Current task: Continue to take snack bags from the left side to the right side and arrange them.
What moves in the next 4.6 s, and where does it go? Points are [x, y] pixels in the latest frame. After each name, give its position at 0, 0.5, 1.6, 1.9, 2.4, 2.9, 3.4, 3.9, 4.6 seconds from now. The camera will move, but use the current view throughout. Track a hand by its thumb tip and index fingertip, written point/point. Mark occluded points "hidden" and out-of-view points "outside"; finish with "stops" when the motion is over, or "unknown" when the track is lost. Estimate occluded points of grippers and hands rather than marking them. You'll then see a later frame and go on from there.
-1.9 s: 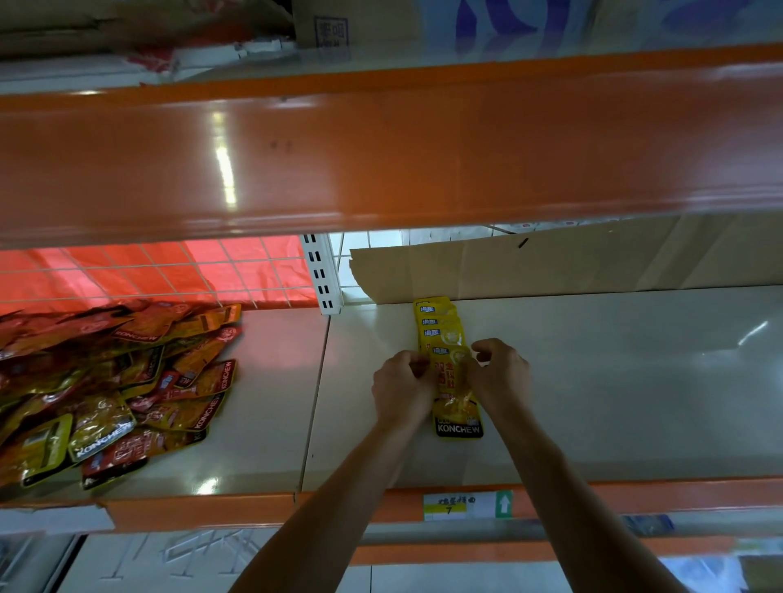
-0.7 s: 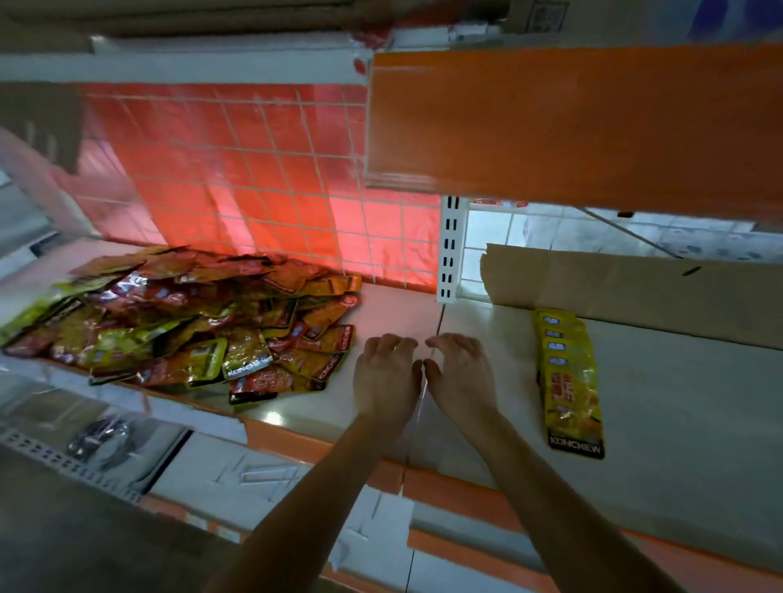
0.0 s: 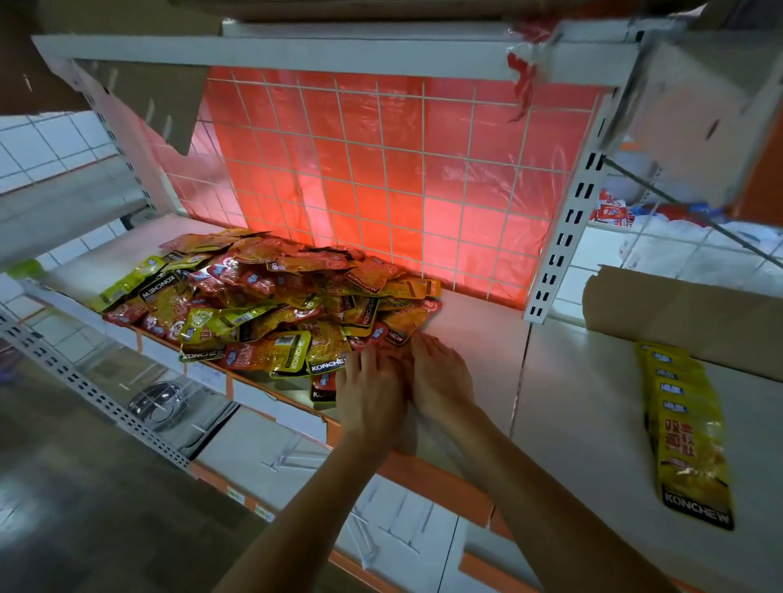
yellow KONCHEW snack bag: hidden [444, 409] [539, 387] [615, 427] [681, 485] [675, 477] [706, 468] [693, 482] [693, 482]
red KONCHEW snack bag: [420, 368] [447, 369] [623, 406] [742, 452] outside outside outside outside hidden
left hand: [390, 388]/[382, 376] [432, 405]/[433, 400] [542, 385]/[546, 395] [614, 432]/[615, 432] [685, 476]/[675, 469] [683, 468]/[654, 451] [759, 510]/[729, 471] outside outside
right hand: [404, 353]/[408, 335] [460, 387]/[480, 371] [599, 398]/[596, 406] [722, 449]/[726, 440] outside outside outside outside outside

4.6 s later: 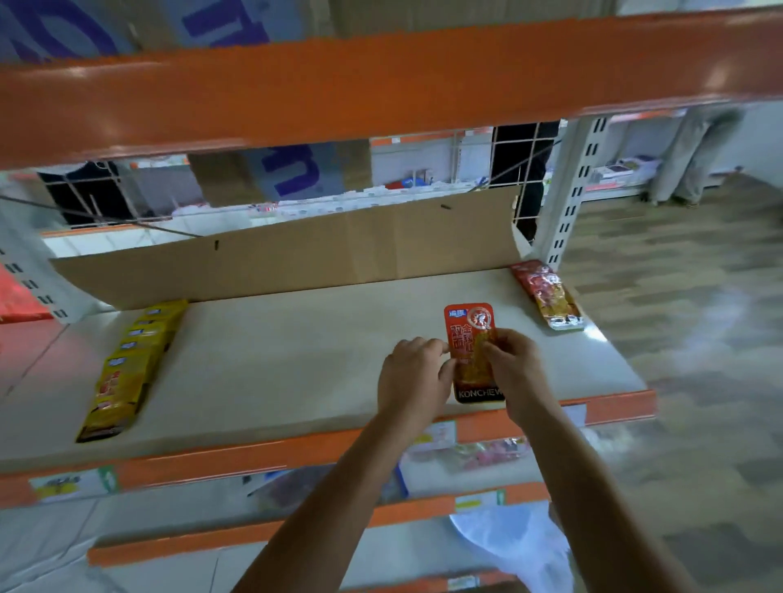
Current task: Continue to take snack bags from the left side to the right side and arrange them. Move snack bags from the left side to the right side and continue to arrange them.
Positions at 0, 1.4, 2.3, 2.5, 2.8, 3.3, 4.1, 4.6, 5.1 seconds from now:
red KONCHEW snack bag: [473, 352] [556, 314] [552, 299] stops
red KONCHEW snack bag: outside outside outside outside outside outside outside outside [13, 374]
red KONCHEW snack bag: outside outside outside outside outside outside outside outside [28, 370]
left hand: [454, 352]/[446, 342] [509, 355]/[502, 343] [224, 408]/[225, 396] [92, 459]/[104, 443] outside outside outside outside [3, 380]/outside
right hand: [483, 342]/[475, 334] [574, 307]/[581, 300] [253, 406]/[248, 385] [145, 455]/[138, 438] [10, 481]/[7, 466] outside outside outside [23, 372]/[28, 351]

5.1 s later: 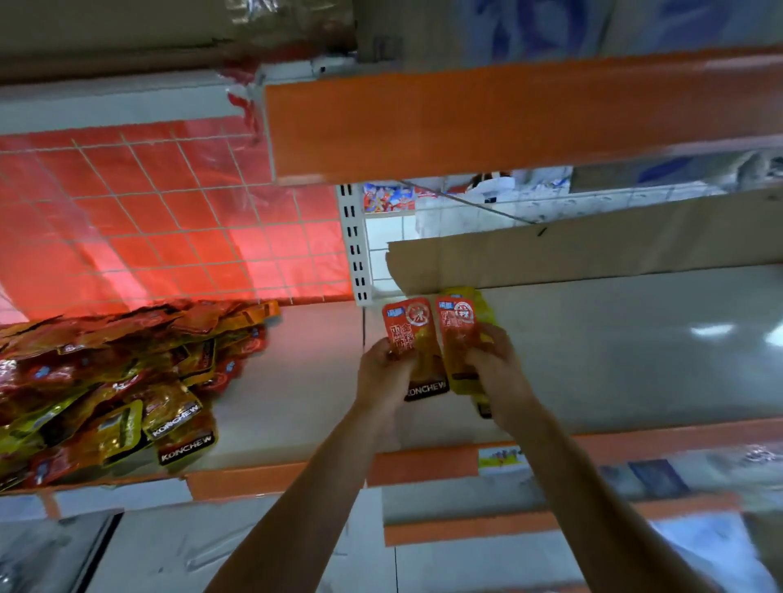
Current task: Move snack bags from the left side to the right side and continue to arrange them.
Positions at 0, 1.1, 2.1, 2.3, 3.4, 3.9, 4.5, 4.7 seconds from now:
red KONCHEW snack bag: [416, 348] outside outside outside outside outside outside outside
red KONCHEW snack bag: [461, 344] outside outside outside outside stops
left hand: [419, 354]/[424, 344] outside outside outside outside outside outside outside
right hand: [456, 346]/[460, 326] outside outside outside outside outside outside outside

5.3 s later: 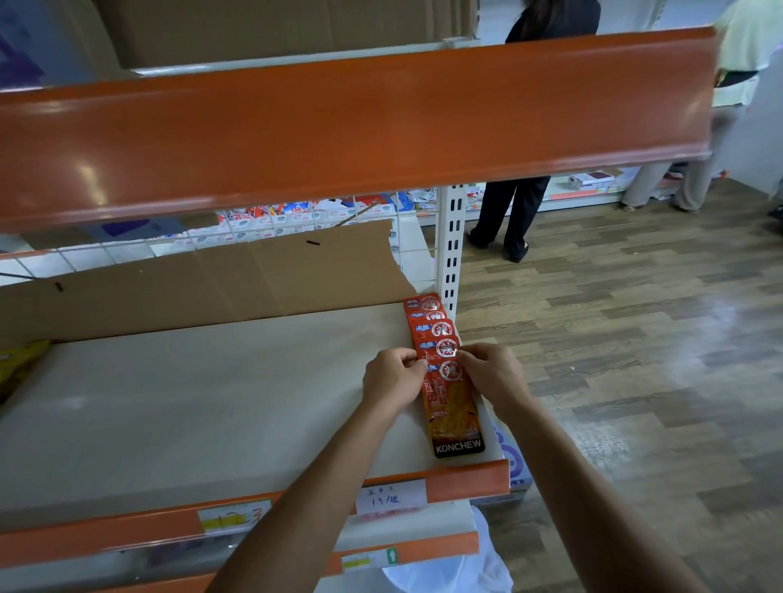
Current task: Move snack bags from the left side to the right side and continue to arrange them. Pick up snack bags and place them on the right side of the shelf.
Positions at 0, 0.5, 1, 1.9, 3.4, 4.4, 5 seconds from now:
red KONCHEW snack bag: [450, 408] [450, 407] [450, 398] [441, 388] stops
left hand: [426, 354]/[417, 352] [422, 366]/[409, 361] [426, 363]/[416, 359] [279, 391]/[272, 372] outside outside outside
right hand: [456, 350]/[447, 353] [461, 358]/[454, 365] [464, 357]/[466, 350] [299, 385]/[294, 378] outside outside outside

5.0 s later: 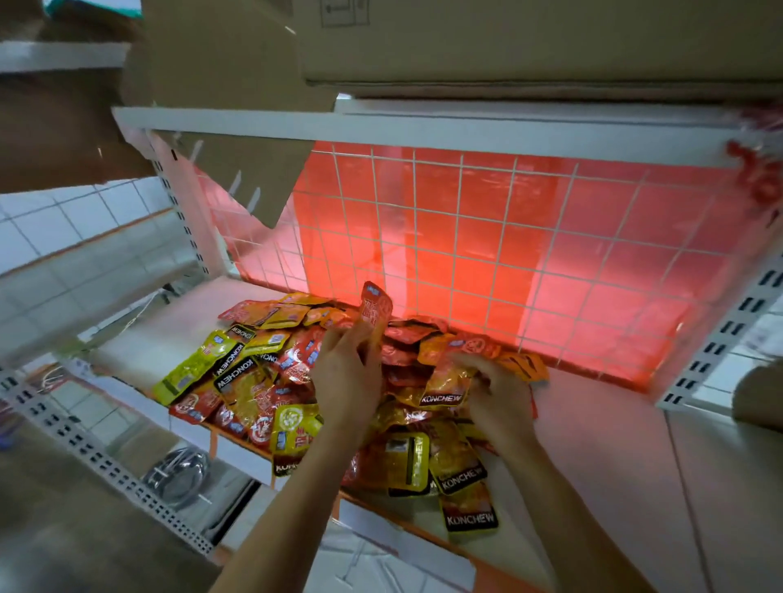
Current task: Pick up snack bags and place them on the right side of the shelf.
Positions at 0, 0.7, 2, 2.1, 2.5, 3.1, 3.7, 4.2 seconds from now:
red KONCHEW snack bag: [373, 318] [733, 459] outside outside outside outside outside outside
red KONCHEW snack bag: [453, 373] outside hidden hidden hidden hidden hidden hidden
left hand: [378, 334]/[369, 327] [756, 499]/[723, 465] unknown
right hand: [478, 382]/[448, 353] outside unknown

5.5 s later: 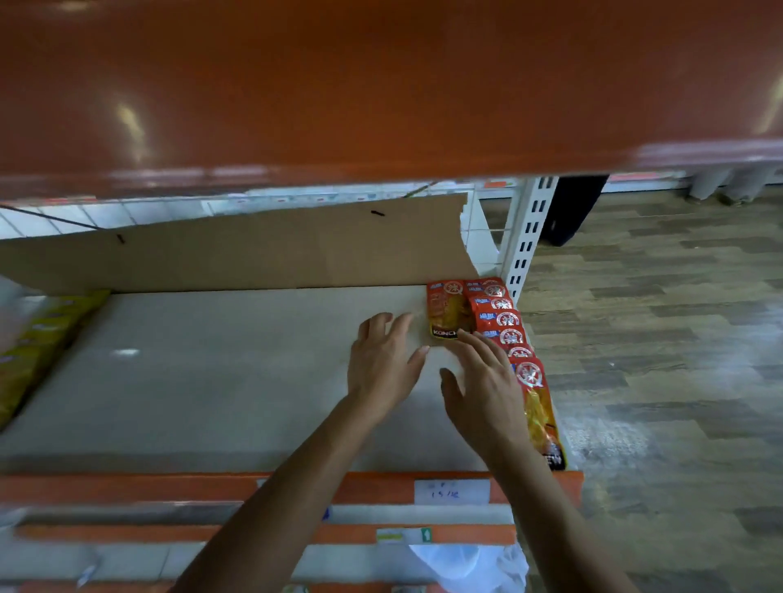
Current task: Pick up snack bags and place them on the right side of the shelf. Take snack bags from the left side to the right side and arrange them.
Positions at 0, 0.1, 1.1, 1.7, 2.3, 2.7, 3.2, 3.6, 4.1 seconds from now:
left hand: [424, 340]/[405, 307] [392, 351]/[374, 314] outside outside outside outside outside outside outside
right hand: [444, 369]/[446, 342] [406, 374]/[410, 341] outside outside outside outside outside outside outside

